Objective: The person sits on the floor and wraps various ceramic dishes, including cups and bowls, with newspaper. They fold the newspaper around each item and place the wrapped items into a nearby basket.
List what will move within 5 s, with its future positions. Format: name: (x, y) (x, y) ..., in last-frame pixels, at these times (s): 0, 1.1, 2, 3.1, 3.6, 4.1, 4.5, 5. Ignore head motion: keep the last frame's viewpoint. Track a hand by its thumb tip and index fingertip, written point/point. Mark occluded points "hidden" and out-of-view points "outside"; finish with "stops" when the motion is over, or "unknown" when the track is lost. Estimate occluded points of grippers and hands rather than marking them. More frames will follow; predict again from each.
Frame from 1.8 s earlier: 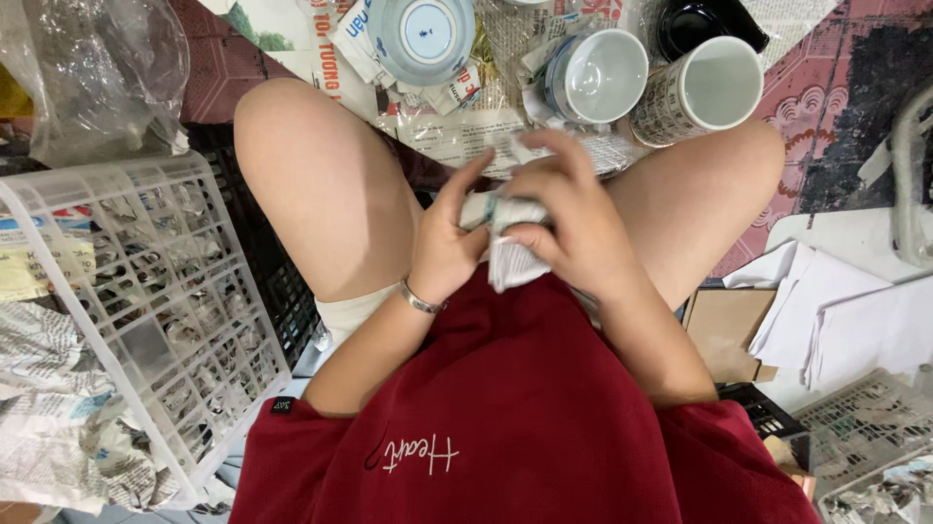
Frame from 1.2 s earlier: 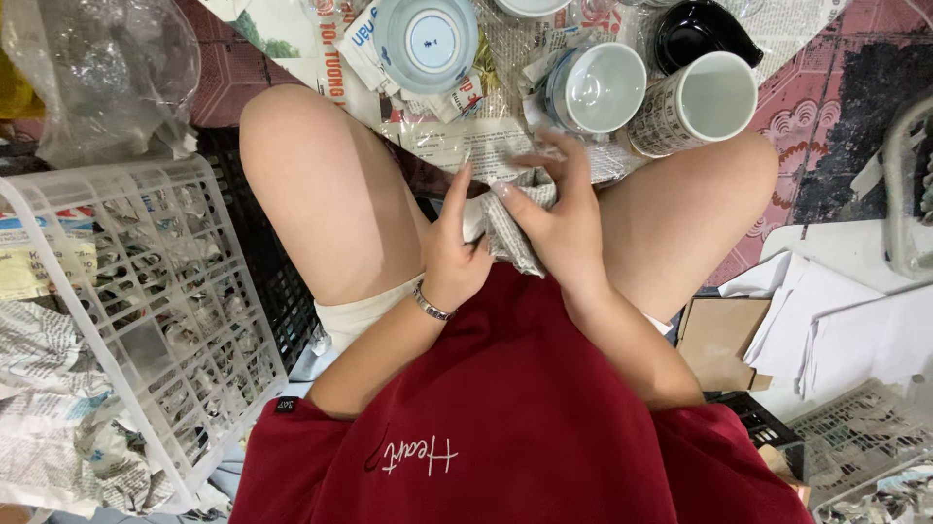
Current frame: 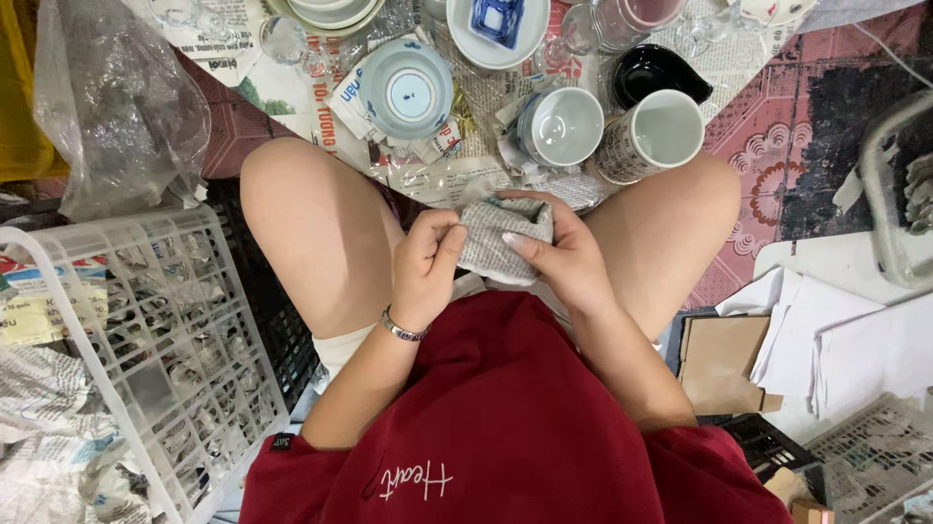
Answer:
light blue ceramic bowl: (405, 89) (405, 89) (384, 90) (393, 125) (429, 120) (411, 101) stops
small folded newspaper piece: (504, 237) (469, 253) (295, 174) (351, 116) (370, 108) (366, 106) hidden hidden
left hand: (464, 231)/(459, 222) (470, 271)/(452, 211) (283, 160)/(301, 137) (364, 136)/(364, 108) (367, 127)/(362, 112) (355, 112)/(394, 110) (365, 126)/(371, 137) (365, 132)/(370, 153)
right hand: (513, 241)/(509, 197) (475, 228)/(477, 207) (386, 138)/(390, 50) (405, 146)/(416, 79) (430, 139)/(456, 78) (402, 135)/(431, 62) (400, 144)/(414, 73) (397, 134)/(406, 62)

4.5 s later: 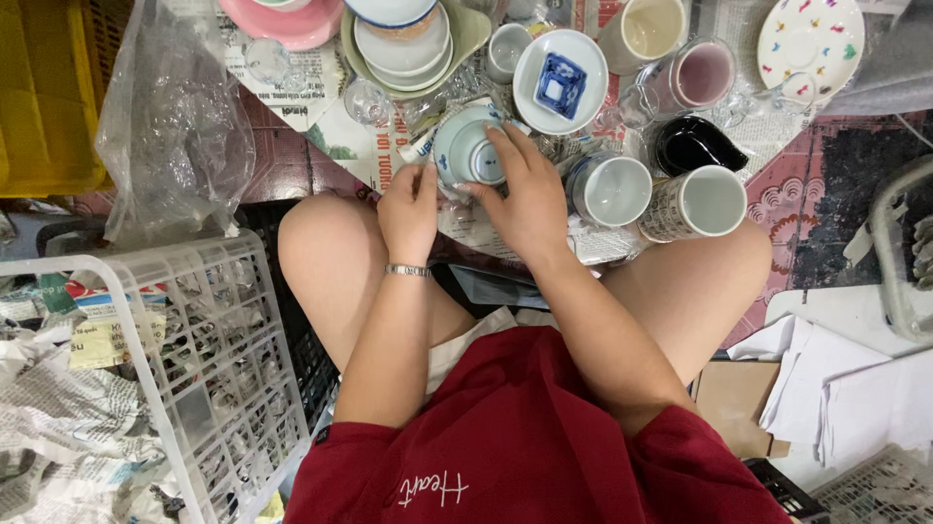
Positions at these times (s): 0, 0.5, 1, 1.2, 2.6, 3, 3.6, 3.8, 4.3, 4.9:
large crumpled newspaper sheet with blue headlines: hidden hidden hidden hidden hidden (497, 209) (491, 244) (490, 238) (502, 237) (502, 240)
left hand: (430, 169)/(431, 178) (430, 175)/(430, 192) (457, 192)/(458, 209) (442, 193)/(444, 204) (427, 193)/(413, 165) (477, 273)/(448, 169) (423, 225)/(488, 194) (420, 240)/(469, 181) (461, 256)/(478, 184) (476, 252)/(493, 187)
right hand: (470, 191)/(492, 129) (466, 181)/(484, 118) (457, 176)/(478, 113) (463, 197)/(483, 128) unknown

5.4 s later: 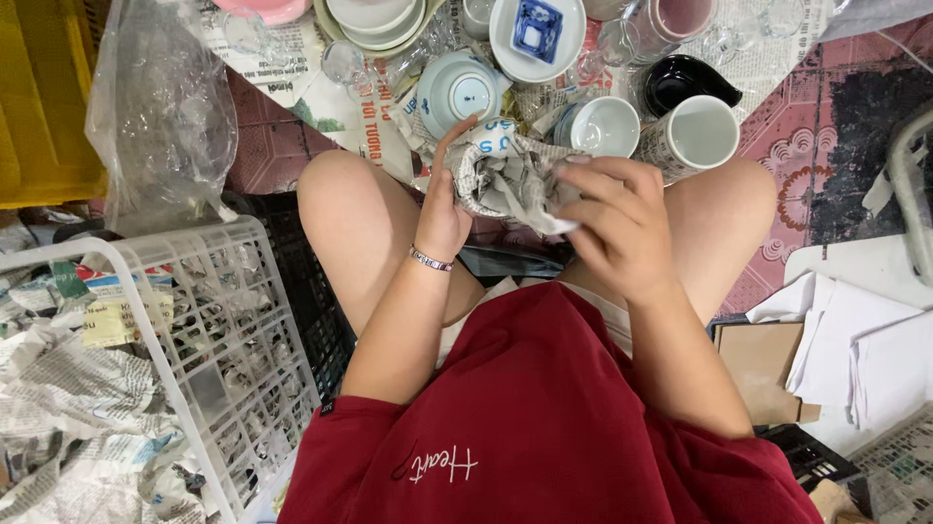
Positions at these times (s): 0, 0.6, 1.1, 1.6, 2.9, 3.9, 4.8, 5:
white cup with blue stripes: hidden hidden hidden (526, 234) (897, 66) outside stops
large crumpled newspaper sheet with blue headlines: (510, 178) (512, 169) (517, 173) (553, 206) (515, 163) (511, 178) (418, 233) (432, 213)
left hand: (441, 169)/(471, 121) (485, 196)/(457, 139) (473, 186)/(470, 130) (456, 185)/(500, 158) (460, 182)/(459, 153) (461, 189)/(453, 158) (335, 262)/(259, 244) (431, 268)/(419, 227)
right hand: (564, 227)/(564, 212) (536, 212)/(545, 170) (559, 204)/(562, 189) (647, 143)/(652, 135) (887, 90)/(909, 67) (769, 152)/(812, 98) (517, 219)/(513, 191) (547, 193)/(544, 174)

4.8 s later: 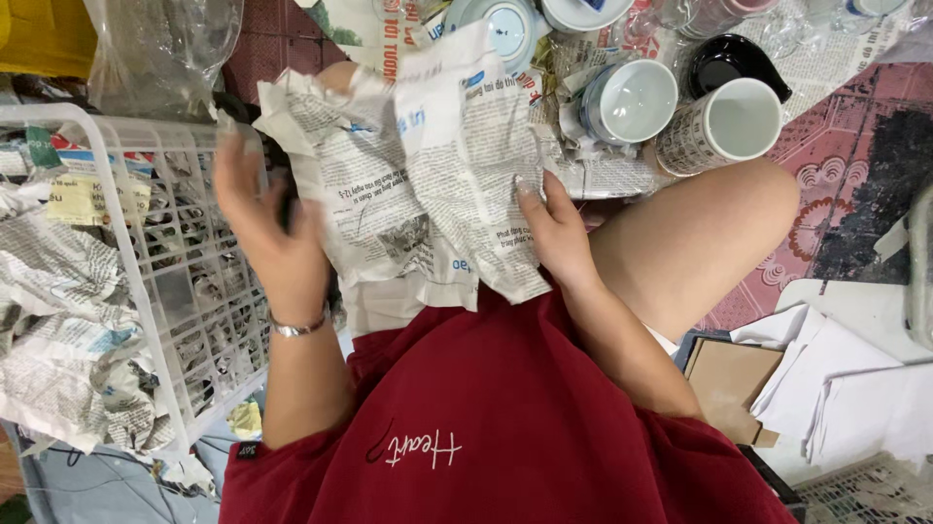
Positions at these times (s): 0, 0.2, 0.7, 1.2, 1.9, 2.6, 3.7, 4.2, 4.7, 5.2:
large crumpled newspaper sheet with blue headlines: (415, 182) (434, 163) (349, 189) (385, 171) (395, 184) (421, 196) (367, 200) (370, 188) (393, 194) (378, 210)
left hand: (315, 189)/(236, 151) (421, 222)/(416, 174) (449, 225)/(424, 156) (394, 205)/(369, 176) (396, 232)/(394, 201) (408, 238)/(408, 204) (359, 201)/(349, 189) (377, 233)/(364, 189) (396, 254)/(344, 179) (371, 200)/(369, 182)
right hand: (523, 191)/(525, 160) (560, 169)/(562, 149) (413, 209)/(406, 144) (443, 227)/(459, 146) (485, 199)/(463, 156) (535, 183)/(490, 157) (454, 193)/(455, 199) (459, 230)/(447, 196) (448, 177)/(442, 149) (465, 198)/(470, 191)

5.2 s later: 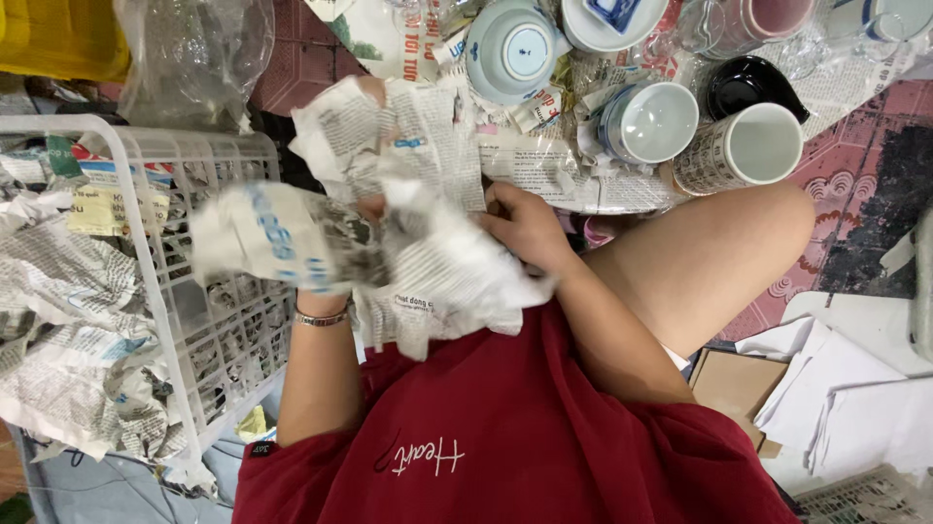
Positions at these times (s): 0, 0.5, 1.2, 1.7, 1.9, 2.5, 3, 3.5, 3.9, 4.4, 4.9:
large crumpled newspaper sheet with blue headlines: (391, 226) (415, 220) (399, 222) (398, 221) (398, 222) (401, 225) (413, 226) (441, 214) (447, 224) stops
left hand: (385, 217)/(383, 198) (397, 234)/(385, 226) (382, 231)/(364, 208) (411, 232)/(394, 194) (416, 231)/(391, 183) (432, 245)/(405, 195) (357, 217)/(279, 184) (464, 265)/(443, 203) (455, 257)/(430, 198) (473, 270)/(433, 202) (470, 323)/(485, 288)
right hand: (479, 215)/(483, 208) (488, 228)/(475, 190) (484, 208)/(466, 205) (461, 265)/(453, 282) (463, 293)/(453, 269) (483, 251)/(477, 197) (477, 218)/(477, 156) (523, 208)/(519, 173) (494, 224)/(491, 206) (501, 211)/(494, 201) (518, 210)/(505, 201)

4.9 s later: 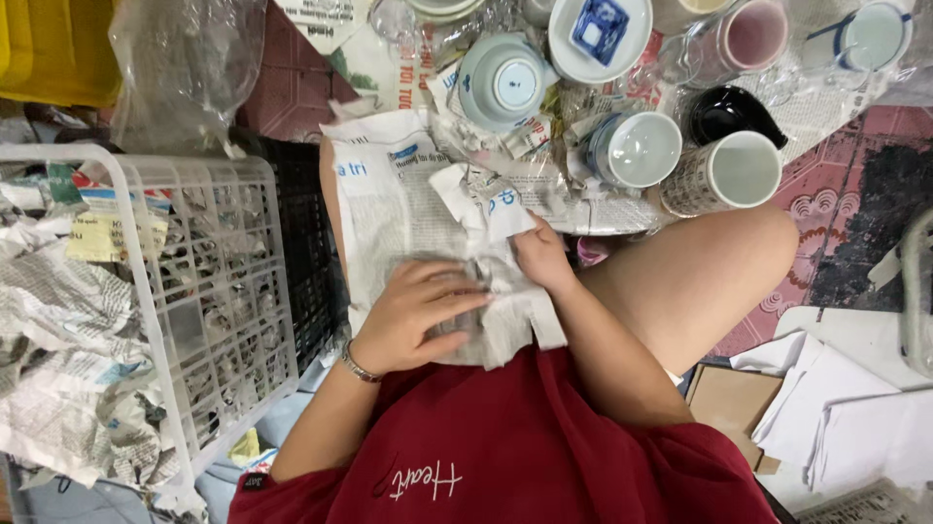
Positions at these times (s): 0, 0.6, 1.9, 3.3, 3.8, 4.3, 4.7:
large crumpled newspaper sheet with blue headlines: (440, 240) (437, 290) (431, 269) (570, 256) (579, 230) (576, 247) (577, 299)
left hand: (470, 336)/(484, 302) (446, 285)/(447, 257) (471, 246)/(435, 194) (529, 235)/(527, 221) (538, 219)/(528, 198) (520, 246)/(531, 229) (499, 261)/(522, 255)
right hand: (516, 227)/(503, 219) (516, 264)/(503, 261) (500, 245)/(492, 200) (621, 256)/(643, 172) (660, 288)/(616, 226) (607, 252)/(613, 226) (624, 296)/(625, 289)

